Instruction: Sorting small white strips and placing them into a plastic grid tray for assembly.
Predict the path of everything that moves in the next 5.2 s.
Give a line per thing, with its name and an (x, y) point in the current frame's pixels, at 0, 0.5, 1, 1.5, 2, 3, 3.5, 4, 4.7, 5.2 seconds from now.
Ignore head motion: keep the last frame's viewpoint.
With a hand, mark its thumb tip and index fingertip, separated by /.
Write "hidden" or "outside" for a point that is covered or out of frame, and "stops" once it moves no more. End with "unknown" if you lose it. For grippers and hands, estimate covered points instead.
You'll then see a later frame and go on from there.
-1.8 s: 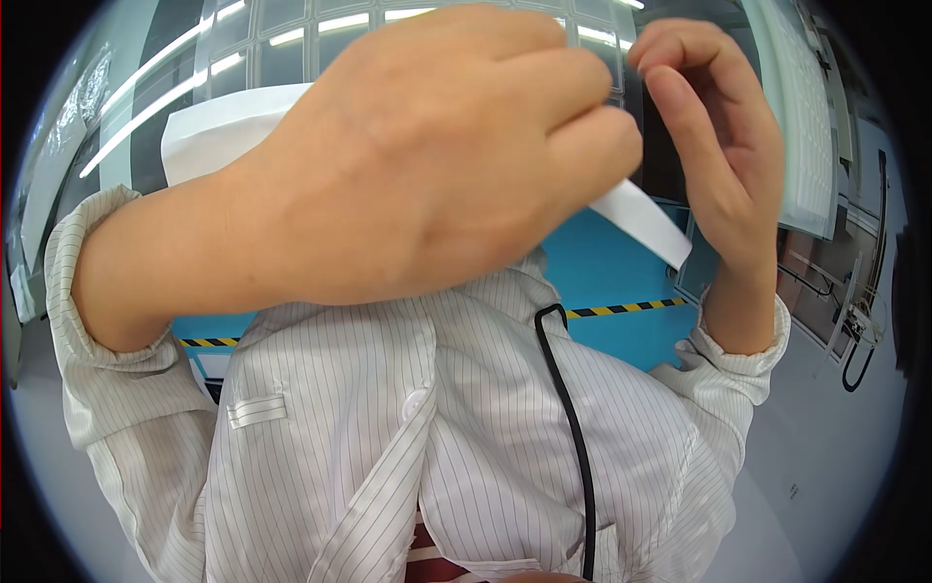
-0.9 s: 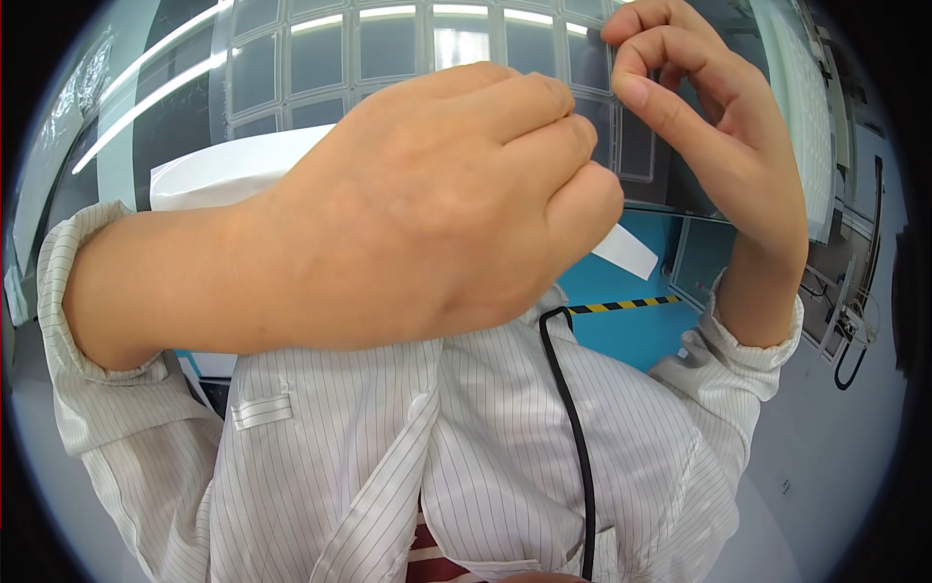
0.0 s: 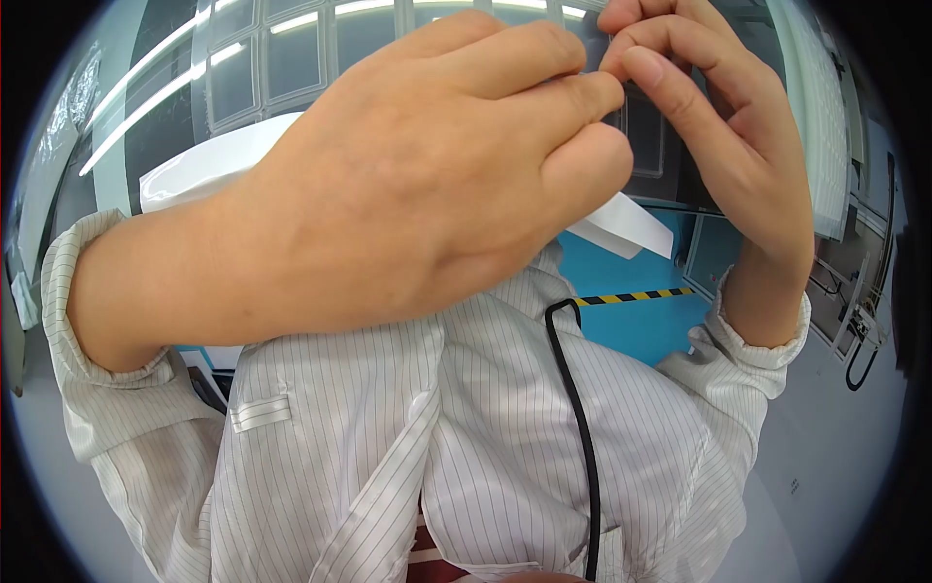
long white backing paper strip: (226, 160) (212, 156) (239, 165) (195, 166) (396, 167) (165, 217) (166, 209) (170, 200) (180, 192) (480, 182)
left hand: (526, 167)/(557, 141) (513, 208)/(532, 174) (502, 233)/(502, 205) (523, 186)/(544, 161) (388, 174)/(368, 141) (408, 217)/(414, 198) (420, 216)/(417, 199) (435, 193)/(455, 163) (424, 225)/(411, 197) (396, 168)/(410, 142)
right hand: (622, 67)/(622, 81) (616, 111)/(620, 88) (582, 92)/(608, 92) (630, 60)/(634, 30) (551, 173)/(538, 134) (526, 74)/(534, 66) (522, 78)/(541, 76) (554, 86)/(554, 75) (508, 85)/(524, 63) (560, 146)/(547, 115)

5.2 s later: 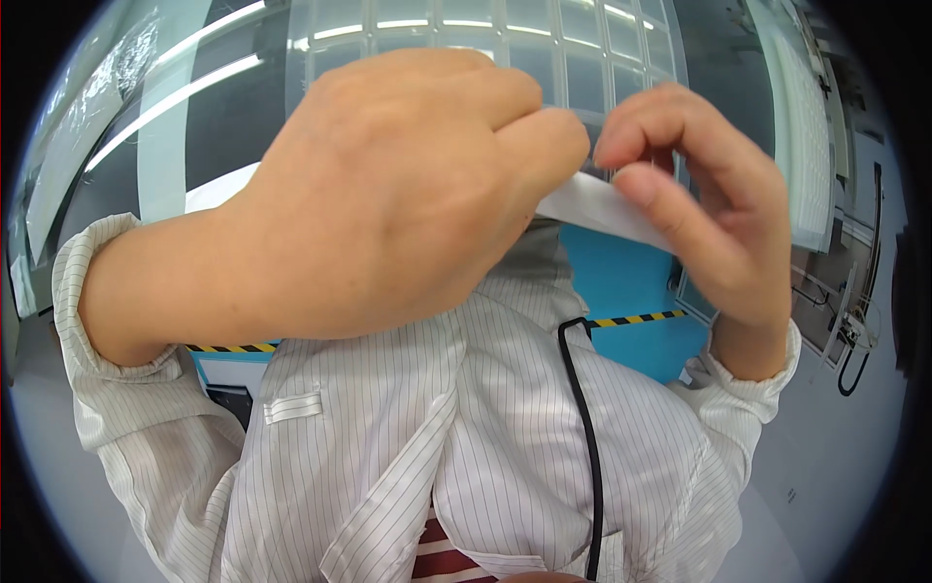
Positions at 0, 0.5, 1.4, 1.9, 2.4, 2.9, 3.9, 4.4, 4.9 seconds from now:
long white backing paper strip: (575, 197) (208, 210) (230, 190) (591, 165) (397, 153) (229, 179) (236, 174) (253, 201) (267, 211)
left hand: (500, 178)/(528, 158) (478, 183)/(483, 169) (489, 187)/(513, 158) (478, 167)/(500, 136) unknown
right hand: (625, 176)/(618, 152) (622, 185)/(621, 165) (568, 34)/(586, 37) (589, 40)/(588, 51) (576, 73)/(578, 56) (562, 54)/(578, 55) (572, 59)/(574, 50) (580, 97)/(570, 80) (584, 115)/(618, 97)

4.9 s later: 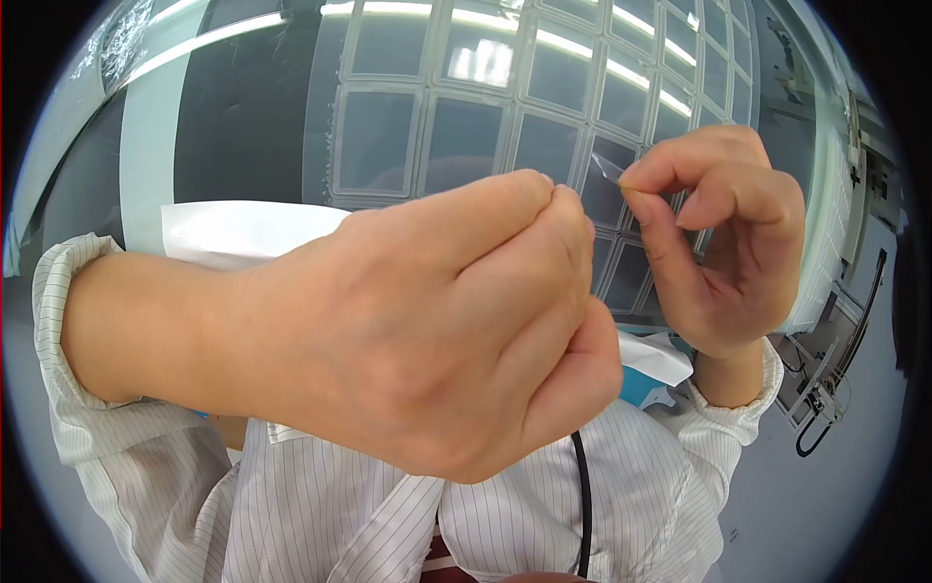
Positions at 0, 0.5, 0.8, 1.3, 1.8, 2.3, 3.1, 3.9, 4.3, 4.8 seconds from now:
long white backing paper strip: (259, 229) (266, 217) (302, 193) (299, 183) (638, 278) (528, 288) (216, 180) (230, 160) (255, 159) (280, 153)
left hand: (532, 281)/(503, 305) (537, 275)/(509, 296) (575, 267)/(560, 281) (592, 253)/(592, 258) (530, 228)/(557, 212) (500, 287)/(508, 266) (477, 280)/(514, 271) (508, 255)/(543, 246) (518, 254)/(552, 247) (512, 288)/(527, 266)
right hand: (636, 188)/(688, 200) (615, 181)/(669, 114) (622, 141)/(669, 99) (665, 110)/(679, 82) (688, 242)/(713, 150) (619, 316)/(628, 298) (633, 186)/(643, 192) (665, 180)/(642, 186) (652, 207)/(654, 199) (646, 202)/(658, 186)

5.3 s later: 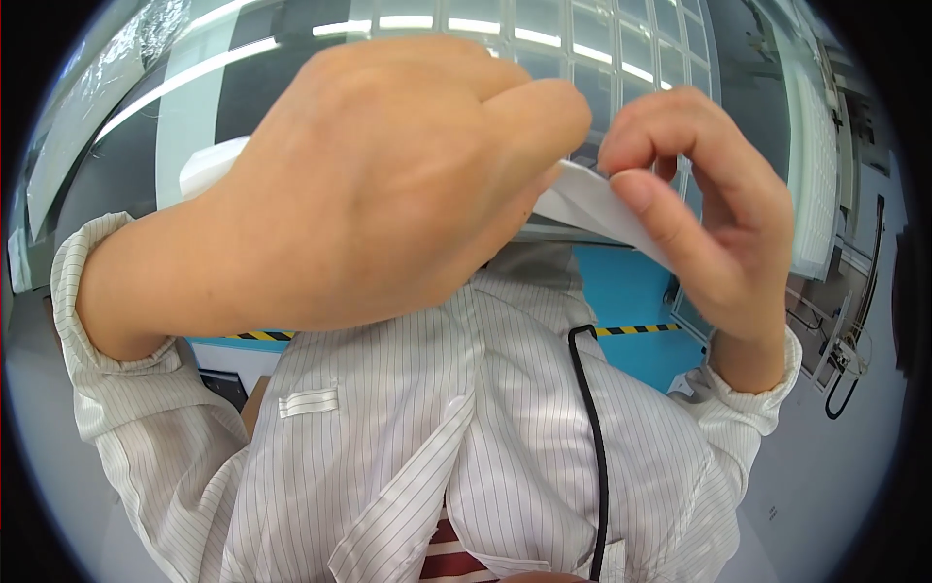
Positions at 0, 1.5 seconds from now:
long white backing paper strip: (571, 192) (580, 142)
left hand: (507, 162)/(533, 149) (490, 122)/(513, 96)
right hand: (628, 181)/(627, 167) (572, 21)/(578, 18)

